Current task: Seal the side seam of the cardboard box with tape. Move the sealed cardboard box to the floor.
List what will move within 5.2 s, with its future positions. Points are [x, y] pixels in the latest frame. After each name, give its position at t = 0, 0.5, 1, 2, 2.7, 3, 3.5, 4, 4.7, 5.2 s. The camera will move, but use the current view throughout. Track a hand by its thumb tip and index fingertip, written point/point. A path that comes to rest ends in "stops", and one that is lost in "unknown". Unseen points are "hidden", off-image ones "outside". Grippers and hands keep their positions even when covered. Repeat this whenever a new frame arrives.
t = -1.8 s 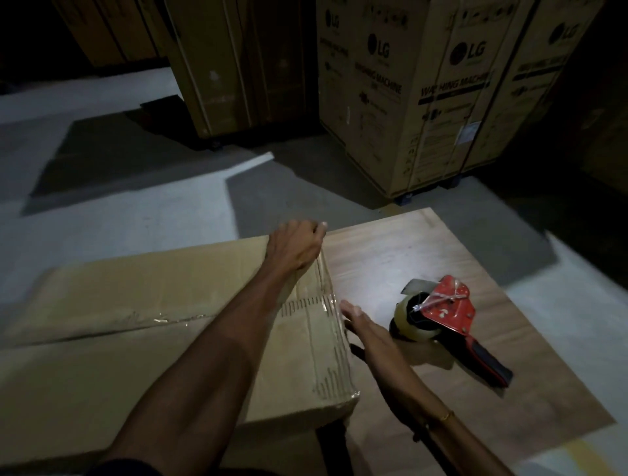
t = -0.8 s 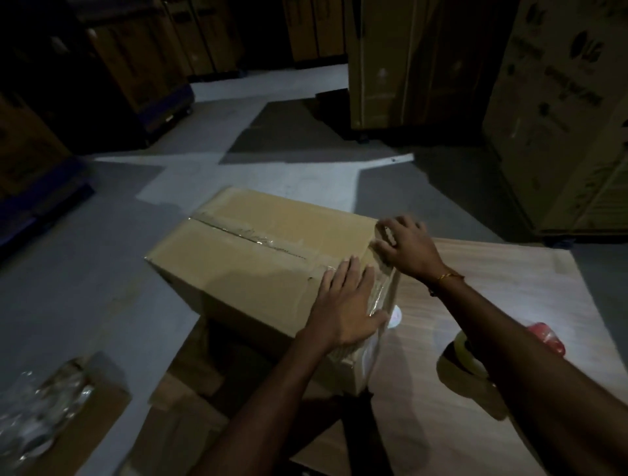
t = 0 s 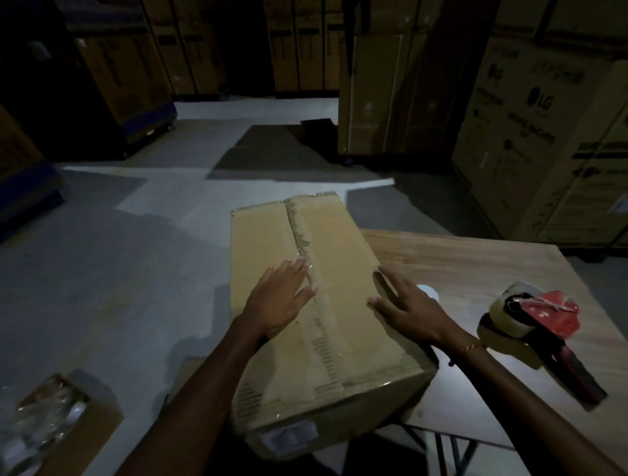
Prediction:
taped cardboard box: [319, 319] [316, 321] [300, 343] [44, 418] [161, 427] [169, 422] [172, 392] stops
left hand: [315, 284]/[309, 260] [252, 317]/[232, 288] [217, 373]/[207, 330] outside [100, 475]/[95, 445] [113, 461]/[105, 435] [79, 472]/[82, 474] [92, 449]/[95, 455] outside outside
right hand: [370, 297]/[378, 266] [358, 309]/[372, 274] [332, 390]/[362, 345] outside/[73, 426] [157, 470]/[185, 438] [168, 459]/[192, 432] [137, 475]/[145, 473] outside unknown

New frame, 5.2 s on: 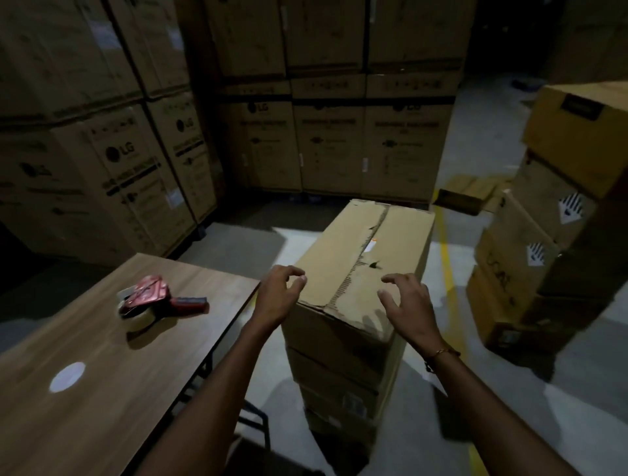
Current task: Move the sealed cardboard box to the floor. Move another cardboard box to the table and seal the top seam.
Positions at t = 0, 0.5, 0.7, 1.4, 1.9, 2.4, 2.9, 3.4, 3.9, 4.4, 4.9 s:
cardboard box with torn seam and white sticker: [361, 280] [357, 278] [356, 278] [323, 271] [147, 397] outside outside outside outside outside outside
left hand: [304, 278]/[304, 276] [327, 248]/[322, 233] [331, 247]/[324, 233] [286, 263]/[265, 236] [73, 443]/[2, 423] outside outside outside outside outside outside
right hand: [381, 292]/[381, 284] [387, 260]/[407, 248] [387, 258]/[406, 251] [357, 253]/[367, 233] [185, 341]/[188, 306] outside/[9, 378] outside outside outside outside outside

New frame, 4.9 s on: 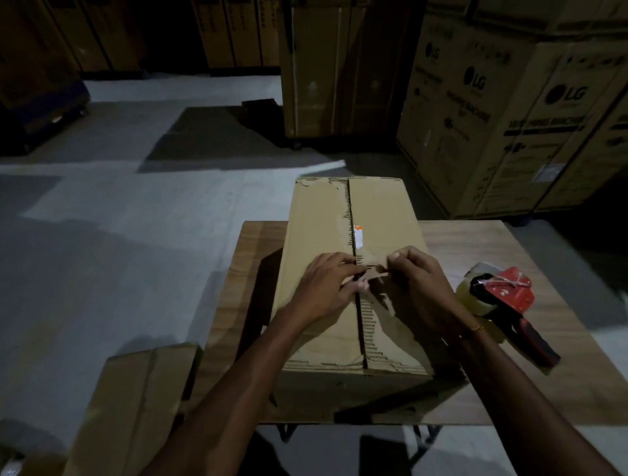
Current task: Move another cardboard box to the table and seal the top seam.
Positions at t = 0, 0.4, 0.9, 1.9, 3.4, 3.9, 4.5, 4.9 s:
cardboard box with torn seam and white sticker: [358, 294] [358, 294] [358, 294] [356, 293] [371, 274] [357, 273] [357, 268] [359, 273]
red tape dispenser with tape roll: [503, 301] [503, 301] [503, 301] [503, 301] [500, 232] [423, 185] [405, 191] [411, 197]
left hand: [361, 281]/[365, 266] [364, 282]/[362, 283] [346, 271]/[355, 269] [455, 307]/[451, 282] [441, 234]/[433, 216] [324, 189]/[329, 181] [339, 182]/[329, 184] [320, 187]/[307, 189]
right hand: [390, 253]/[386, 265] [448, 270]/[433, 265] [435, 283]/[443, 267] [480, 313]/[475, 302] [486, 252]/[494, 248] [406, 208]/[422, 193] [388, 208]/[407, 196] [397, 220]/[413, 205]

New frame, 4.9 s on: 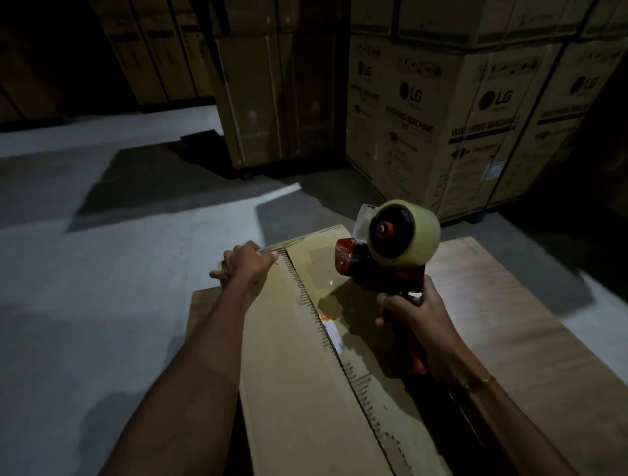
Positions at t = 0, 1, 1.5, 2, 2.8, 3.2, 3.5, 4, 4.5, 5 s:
cardboard box with torn seam and white sticker: [343, 363] [433, 406] [437, 402] stops
red tape dispenser with tape roll: [390, 260] [401, 266] [387, 234] [381, 253] [375, 238] [367, 259] [368, 300] [364, 324] [369, 323] [373, 329]
left hand: [277, 251]/[261, 253] [288, 303]/[285, 311] [318, 274]/[370, 302] [318, 288]/[311, 278] [339, 278]/[350, 298] [301, 285]/[312, 281] [269, 289]/[271, 299] [274, 295]/[278, 306] [278, 294]/[278, 307] [284, 300]/[279, 320]
right hand: [380, 296]/[394, 270] [404, 314]/[406, 275] [396, 288]/[400, 240] [397, 307]/[397, 255] [396, 294]/[394, 235] [389, 314]/[387, 257] [401, 345]/[393, 304] [401, 371]/[386, 315] [404, 375]/[391, 321] [407, 379]/[394, 323]

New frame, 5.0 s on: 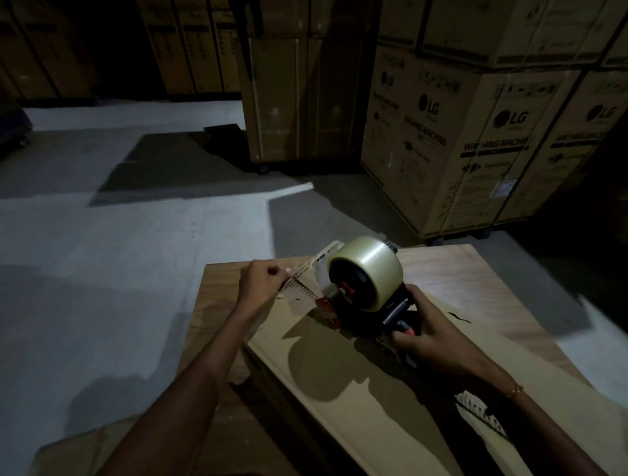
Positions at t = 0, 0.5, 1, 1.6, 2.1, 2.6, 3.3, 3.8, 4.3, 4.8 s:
red tape dispenser with tape roll: [363, 294] [364, 295] [365, 295] [365, 296] [363, 296] [366, 278] [412, 330] [414, 334] stops
left hand: [290, 270]/[283, 286] [289, 270]/[284, 287] [285, 270]/[283, 285] [297, 265]/[295, 283] [310, 276]/[304, 263] [312, 289]/[307, 261] [320, 291]/[306, 259] [341, 332]/[339, 294] [329, 298]/[320, 298] [351, 320]/[350, 312]
right hand: [387, 337]/[381, 290] [386, 338]/[382, 293] [385, 337]/[382, 294] [385, 336]/[383, 292] [384, 335]/[386, 290] [391, 320]/[391, 283] [443, 372]/[440, 327] [442, 378]/[444, 334] stops

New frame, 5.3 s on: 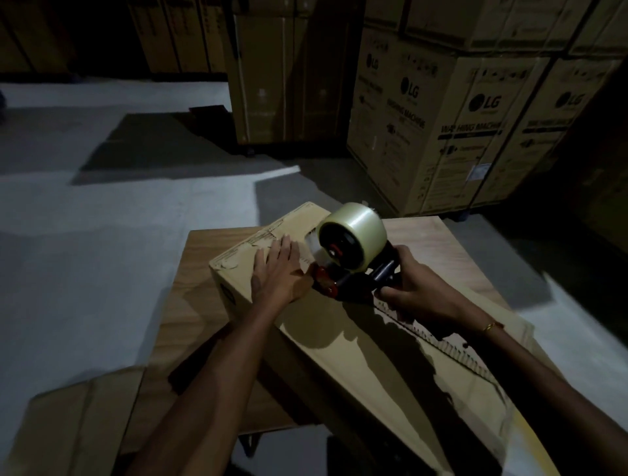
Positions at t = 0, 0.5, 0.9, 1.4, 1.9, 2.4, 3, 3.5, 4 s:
red tape dispenser with tape roll: [351, 258] [366, 268] [424, 273] [422, 285] [412, 299] [409, 285] [414, 298] stops
left hand: [313, 268]/[293, 238] [319, 268]/[294, 239] [318, 257]/[293, 239] [323, 263]/[294, 238] [341, 282]/[324, 255] [334, 269]/[307, 244] [344, 279]/[323, 255] [350, 280]/[337, 275] [334, 271]/[316, 268]
right hand: [381, 288]/[383, 256] [398, 298]/[398, 265] [449, 316]/[451, 283] [448, 323]/[449, 291] [442, 338]/[443, 299] [441, 323]/[443, 284] [443, 335]/[444, 293] [444, 335]/[445, 295] [443, 336]/[446, 298]

